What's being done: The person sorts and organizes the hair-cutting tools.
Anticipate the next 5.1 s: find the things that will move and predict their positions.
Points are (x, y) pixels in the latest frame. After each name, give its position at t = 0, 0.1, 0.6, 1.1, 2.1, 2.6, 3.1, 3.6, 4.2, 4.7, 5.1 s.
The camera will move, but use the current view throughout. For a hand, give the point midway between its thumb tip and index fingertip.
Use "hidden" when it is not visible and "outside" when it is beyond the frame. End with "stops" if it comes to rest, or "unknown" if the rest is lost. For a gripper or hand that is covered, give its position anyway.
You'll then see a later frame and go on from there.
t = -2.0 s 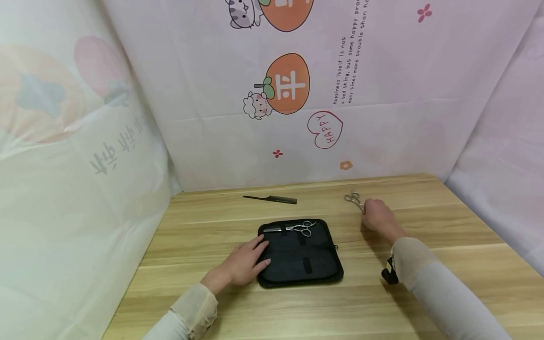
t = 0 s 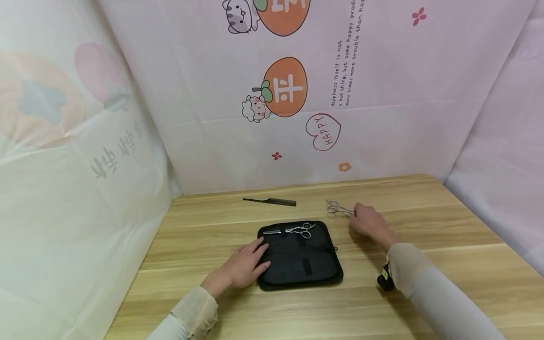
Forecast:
silver straight-blade hair scissors: (348, 212) (346, 212) (337, 214) (322, 216) (310, 230) (306, 240) (298, 244) (293, 247) (289, 251) (283, 246) (281, 244)
left hand: (274, 254) (274, 254) (273, 253) (274, 252) (274, 252) (277, 245) (288, 249) (290, 255) (290, 256) (283, 251) (281, 248)
right hand: (359, 217) (356, 216) (349, 217) (338, 220) (326, 233) (320, 243) (311, 247) (304, 250) (300, 254) (308, 245) (316, 238)

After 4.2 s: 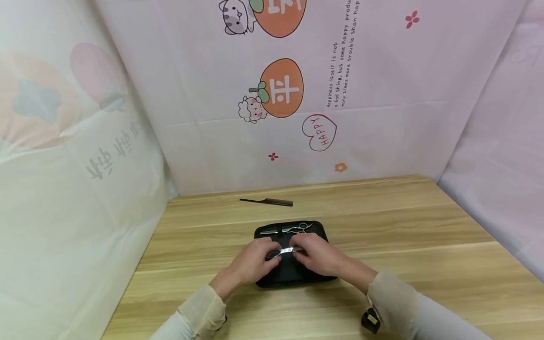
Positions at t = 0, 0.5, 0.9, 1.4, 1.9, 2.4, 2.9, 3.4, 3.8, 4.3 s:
silver straight-blade hair scissors: (286, 250) (279, 246) (277, 243) stops
left hand: (286, 256) (280, 251) (277, 247) (275, 244) (273, 243) (272, 243) (272, 244) (272, 245) (274, 245) (277, 243)
right hand: (296, 253) (304, 245) (312, 238) (323, 235) (322, 245) (323, 250) (323, 250) unknown

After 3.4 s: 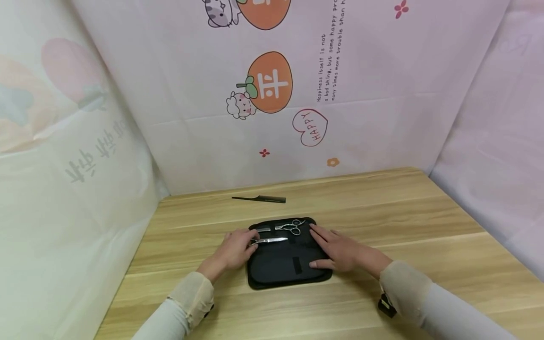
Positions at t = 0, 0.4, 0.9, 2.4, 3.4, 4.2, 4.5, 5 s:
silver straight-blade hair scissors: (264, 241) (265, 241) (268, 240) (273, 240) (279, 239) stops
left hand: (264, 244) (266, 243) (269, 242) (267, 242) (273, 241) (275, 241) (276, 241) (280, 242)

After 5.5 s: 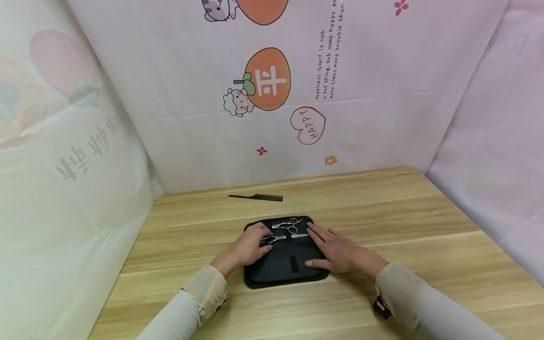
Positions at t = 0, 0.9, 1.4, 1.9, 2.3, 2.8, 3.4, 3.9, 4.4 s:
left hand: (278, 241) (283, 240) (285, 240) (284, 241) (283, 240) (277, 226) (260, 204) (255, 199) (253, 202)

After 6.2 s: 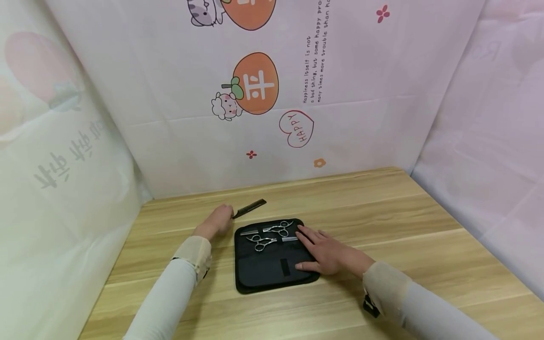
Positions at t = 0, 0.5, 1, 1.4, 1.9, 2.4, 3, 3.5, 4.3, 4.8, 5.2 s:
black tail comb: (240, 212) (238, 214) (239, 216) (242, 217) (247, 220) (253, 224) (261, 236) (271, 242) (278, 249) stops
left hand: (236, 219) (235, 221) (236, 222) (239, 223) (244, 225) (250, 231) (256, 237) (263, 244) (273, 253) (279, 255) (274, 253)

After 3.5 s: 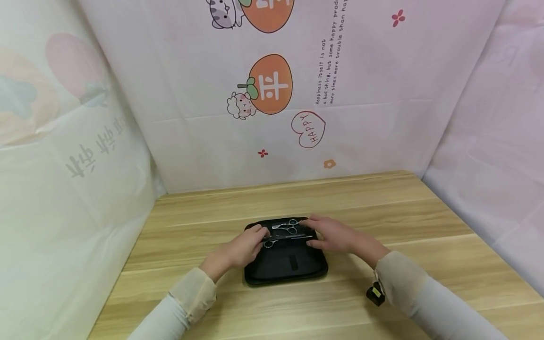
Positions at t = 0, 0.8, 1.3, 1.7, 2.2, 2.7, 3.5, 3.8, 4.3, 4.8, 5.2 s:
black tail comb: (281, 238) (289, 245) (290, 246) (293, 245) (301, 244) (312, 247) (329, 252) (330, 254) (329, 255) (327, 257) (324, 257)
left hand: (273, 240) (283, 249) (289, 252) (283, 249) (270, 241) (268, 246) stops
right hand: (309, 233) (306, 244) (308, 245) (315, 244) (325, 244) (334, 245) (350, 251) (350, 252) (346, 254) (344, 255) (342, 255)

